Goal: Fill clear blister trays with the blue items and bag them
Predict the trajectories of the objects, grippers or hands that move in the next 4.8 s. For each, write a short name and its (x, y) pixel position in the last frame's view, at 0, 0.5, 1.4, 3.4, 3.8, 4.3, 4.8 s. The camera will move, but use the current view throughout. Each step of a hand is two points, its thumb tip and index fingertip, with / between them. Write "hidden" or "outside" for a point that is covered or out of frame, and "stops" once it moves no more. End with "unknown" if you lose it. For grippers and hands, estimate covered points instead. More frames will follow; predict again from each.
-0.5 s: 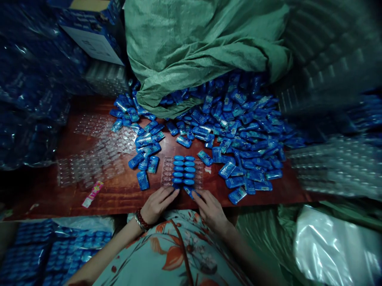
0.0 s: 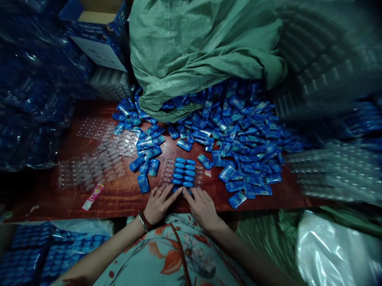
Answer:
small blue container: (188, 190) (183, 196) stops
small blue container: (153, 168) (153, 165) (159, 154) hidden (164, 162) stops
small blue container: (205, 161) (204, 162) (206, 177) (197, 169) stops
small blue container: hidden hidden hidden hidden (162, 142) (155, 176) (167, 168)
small blue container: (184, 145) (184, 145) (184, 145) (184, 145) (181, 145) (213, 181) (198, 174)
left hand: (171, 197)/(182, 188) (155, 167)/(154, 159) (157, 158)/(159, 154) unknown
right hand: (189, 197)/(181, 188) (207, 164)/(208, 160) (210, 168)/(209, 166) (197, 170)/(196, 165) (186, 149)/(184, 142) (217, 184)/(215, 175) (203, 179)/(196, 173)

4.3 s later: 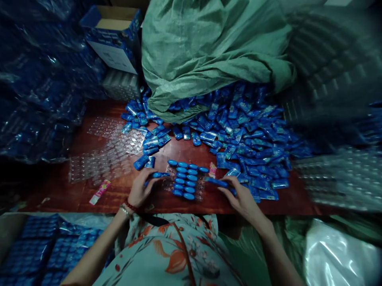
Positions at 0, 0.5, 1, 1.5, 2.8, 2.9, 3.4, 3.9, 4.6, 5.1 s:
small blue container: (160, 175) (172, 168) (171, 167) (171, 162) stops
small blue container: (217, 182) (202, 175) (203, 172) (202, 168) stops
small blue container: (150, 164) (150, 164) (150, 164) (150, 163) (168, 171) (169, 170) stops
small blue container: hidden hidden hidden hidden (210, 181) (204, 177) (200, 174) stops
small blue container: (141, 162) (141, 162) (141, 162) (141, 162) (141, 162) (141, 162) (141, 162) (155, 177) (163, 174) (170, 174)
small blue container: hidden hidden hidden hidden hidden hidden (220, 162) (220, 159) (206, 182) (200, 181)
left hand: (155, 176)/(157, 172) (170, 173)/(175, 172) (169, 173)/(176, 170) (157, 175)/(157, 163) (164, 175)/(171, 170) (165, 174)/(173, 171) (153, 169)/(156, 159) (155, 178)/(157, 172) (158, 177)/(163, 172) (170, 180)/(175, 179)
right hand: (221, 185)/(219, 177) (207, 180)/(201, 175) (209, 175)/(202, 171) (204, 173)/(200, 163) (215, 186)/(212, 179) (213, 184)/(206, 175) (203, 180)/(194, 174) (219, 160)/(224, 153) (206, 185)/(205, 180) (203, 182)/(196, 176)

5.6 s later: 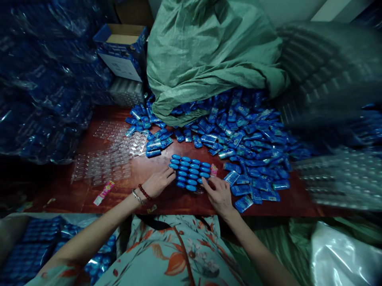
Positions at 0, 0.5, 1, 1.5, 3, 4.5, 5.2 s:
clear blister tray: (188, 174) (188, 174) (188, 174) (188, 174) (188, 174) (188, 174) (182, 168)
small blue container: (191, 188) (191, 188) (191, 188) (191, 188) (191, 188) (191, 188) (187, 180)
small blue container: (176, 157) (176, 157) (176, 157) (176, 157) (176, 157) (176, 157) (167, 154)
small blue container: (206, 165) (206, 165) (206, 165) (206, 165) (206, 165) (206, 165) (196, 155)
small blue container: (175, 161) (175, 161) (175, 161) (175, 161) (175, 161) (175, 161) (167, 159)
small blue container: (205, 170) (205, 170) (205, 170) (205, 170) (205, 170) (205, 170) (197, 159)
small blue container: (205, 176) (205, 176) (205, 176) (205, 176) (205, 176) (205, 176) (197, 164)
small blue container: (203, 181) (202, 179) (202, 179) (202, 179) (202, 179) (202, 179) (197, 169)
small blue container: (153, 153) (153, 153) (153, 151) (165, 177) (169, 178) (169, 178) (167, 173)
small blue container: hidden hidden (235, 182) (202, 186) (201, 184) (201, 184) (198, 174)
small blue container: hidden hidden hidden hidden (153, 190) (167, 185) (166, 178)
small blue container: (244, 203) (244, 203) (244, 203) (244, 203) (240, 203) (202, 191) (197, 182)
left hand: (172, 177)/(175, 177) (161, 169)/(168, 161) (151, 156)/(152, 150) (160, 180)/(165, 175) (148, 196)/(152, 188) (162, 191)/(171, 189) (166, 182)/(163, 170)
right hand: (207, 184)/(200, 179) (218, 181)/(216, 172) (230, 184)/(232, 176) (210, 192)/(203, 183) (234, 206)/(239, 194) (211, 195)/(206, 190) (198, 187)/(204, 177)

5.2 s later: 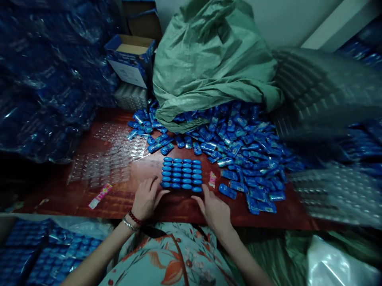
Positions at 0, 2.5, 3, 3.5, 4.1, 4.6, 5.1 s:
clear blister tray: (181, 175) (175, 188) stops
clear plastic bag: hidden outside outside (339, 237) (211, 182) (201, 145) (177, 130)
right hand: (196, 194)/(203, 184) outside outside (312, 215)/(311, 230) (231, 173)/(224, 164) (216, 135)/(223, 130) (209, 118)/(214, 124)

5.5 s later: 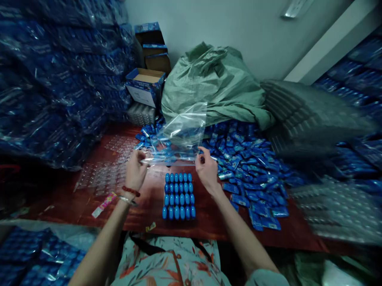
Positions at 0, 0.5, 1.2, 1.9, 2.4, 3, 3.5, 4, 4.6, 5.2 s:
clear blister tray: (179, 196) (177, 206) (179, 212) (181, 209) (181, 209) (179, 210) (178, 215) (178, 216) (179, 212) (175, 215)
clear plastic bag: (178, 138) (188, 162) (187, 171) (192, 169) (186, 191) (180, 194) (180, 198) (178, 194) (178, 193) (176, 202)
left hand: (148, 159)/(146, 157) (165, 182)/(168, 181) (165, 194)/(166, 193) (170, 185)/(169, 188) (155, 218)/(162, 217) (163, 204)/(163, 192) (161, 202)/(160, 209) (162, 194)/(161, 199) (163, 195)/(161, 198) (162, 200)/(159, 205)
right hand: (200, 156)/(199, 148) (191, 180)/(188, 177) (196, 191)/(194, 187) (205, 188)/(203, 189) (206, 234)/(201, 234) (199, 208)/(201, 194) (196, 214)/(192, 215) (199, 200)/(196, 205) (197, 194)/(194, 199) (194, 207)/(194, 213)

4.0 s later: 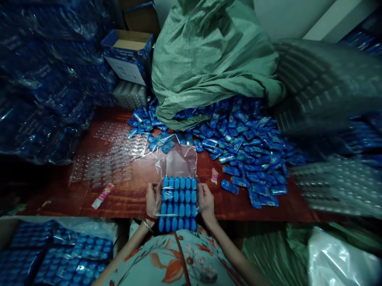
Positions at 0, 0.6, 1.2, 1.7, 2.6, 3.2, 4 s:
clear blister tray: (178, 204) (179, 201) (175, 204) (177, 203) (177, 168) (168, 159) (161, 162)
clear plastic bag: (177, 181) (177, 180) (176, 189) (178, 193) (181, 158) (174, 141) (165, 145)
left hand: (160, 183)/(160, 187) (162, 184)/(160, 186) (161, 189)/(158, 193) (156, 209)/(158, 214) (151, 153)/(151, 163) (139, 121)/(144, 118) (141, 118)/(147, 117)
right hand: (200, 185)/(196, 191) (197, 180)/(194, 184) (195, 193)/(194, 198) (198, 217)/(196, 225) (214, 159)/(217, 172) (210, 134)/(207, 141) (142, 114)/(145, 116)

